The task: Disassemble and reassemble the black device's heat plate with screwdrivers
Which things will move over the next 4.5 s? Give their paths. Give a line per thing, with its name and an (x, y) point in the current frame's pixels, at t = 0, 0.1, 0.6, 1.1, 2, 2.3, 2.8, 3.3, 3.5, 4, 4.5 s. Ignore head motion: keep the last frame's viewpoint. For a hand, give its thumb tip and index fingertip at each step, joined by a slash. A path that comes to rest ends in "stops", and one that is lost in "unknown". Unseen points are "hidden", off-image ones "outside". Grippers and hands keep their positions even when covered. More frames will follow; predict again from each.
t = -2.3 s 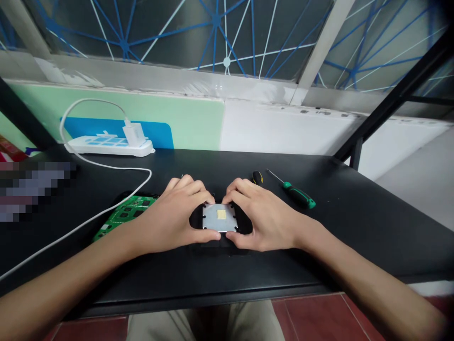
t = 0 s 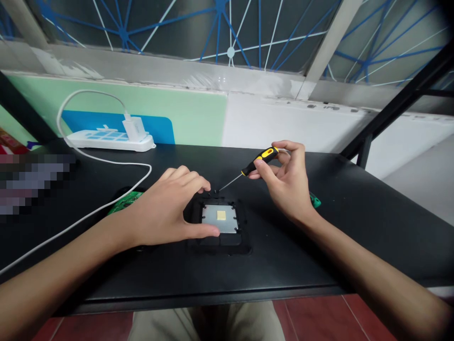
black and yellow screwdriver: (251, 168) (251, 168) (267, 165) (257, 171) (256, 170) (255, 170) (255, 170) (256, 168) (263, 166) (259, 169) (260, 168)
left hand: (220, 233)/(209, 197) (220, 231)/(209, 195) (220, 235)/(212, 201) (227, 258)/(228, 206) (232, 253)/(234, 212) (233, 252)/(231, 211) (233, 252)/(232, 212) (232, 252)/(231, 213) (232, 250)/(231, 212) (233, 248)/(231, 213) (235, 247)/(231, 213)
right hand: (255, 161)/(273, 148) (255, 162)/(272, 149) (272, 150)/(282, 136) (258, 153)/(266, 146) (257, 153)/(264, 145) (257, 153)/(265, 145) (258, 153)/(266, 143) (261, 151)/(270, 140) (267, 147)/(278, 135) (264, 151)/(276, 137) (265, 153)/(275, 133)

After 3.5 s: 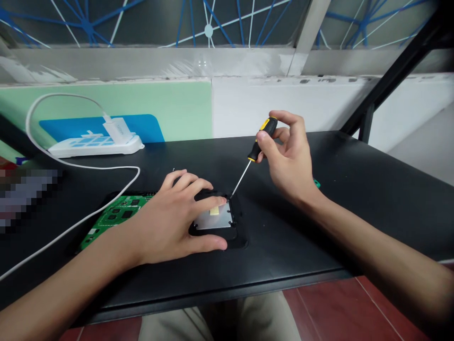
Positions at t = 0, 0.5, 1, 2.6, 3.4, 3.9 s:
black and yellow screwdriver: (254, 153) (250, 157) (249, 156) hidden (233, 161) (233, 162)
left hand: (227, 245)/(225, 206) (228, 244)/(226, 206) (230, 242)/(225, 206) (213, 263)/(212, 197) (214, 261)/(218, 202) (215, 262)/(219, 202)

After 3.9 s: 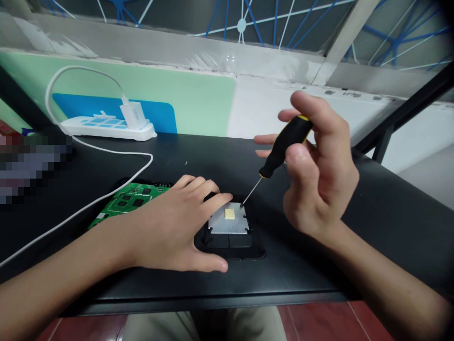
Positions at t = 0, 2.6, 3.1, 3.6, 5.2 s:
left hand: (226, 265)/(233, 203) (225, 266)/(231, 201) (226, 267)/(232, 203) (225, 267)/(231, 205) (214, 180)/(217, 170)
right hand: (284, 158)/(298, 94) (293, 150)/(299, 93) (294, 155)/(304, 92) unknown

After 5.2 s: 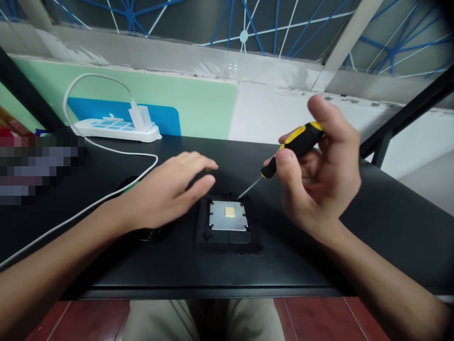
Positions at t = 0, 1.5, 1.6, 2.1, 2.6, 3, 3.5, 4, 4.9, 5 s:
black and yellow screwdriver: (275, 164) (277, 168) (277, 169) (269, 177) stops
left hand: (216, 179)/(218, 171) (221, 205)/(228, 201) stops
right hand: (275, 163)/(312, 101) (284, 143)/(291, 123) (281, 145)/(287, 126) (273, 151)/(277, 139) (275, 156)/(278, 143) (278, 151)/(282, 141) (280, 156)/(283, 141) (278, 156)/(281, 143) (275, 157)/(279, 145) (276, 156)/(278, 145)

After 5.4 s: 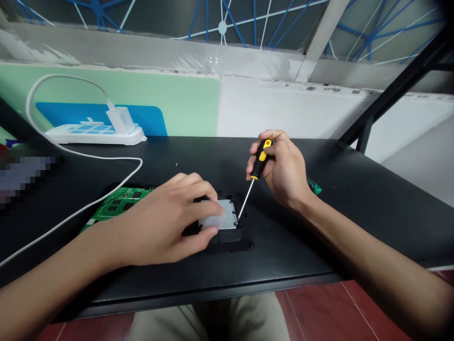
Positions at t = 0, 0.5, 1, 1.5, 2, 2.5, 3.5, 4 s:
left hand: (214, 225)/(220, 221) (226, 246)/(235, 233) (227, 242)/(233, 226) (226, 243)/(237, 227) (224, 243)/(236, 228) (225, 242)/(235, 228) (222, 238)/(228, 226) (219, 273)/(229, 196)
right hand: (263, 148)/(263, 138) (262, 144)/(265, 136) (262, 141)/(265, 136) (261, 145)/(264, 136) (262, 138)/(264, 136) (268, 140)/(270, 131) (262, 146)/(265, 119) (264, 164)/(271, 113)

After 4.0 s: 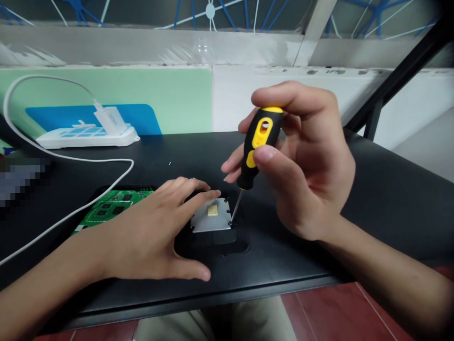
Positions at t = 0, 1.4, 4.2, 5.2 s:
black and yellow screwdriver: (250, 170) (239, 171) (238, 178) (237, 181)
left hand: (213, 278)/(224, 195) (213, 265)/(220, 194) (213, 267)/(220, 194) (215, 270)/(219, 196)

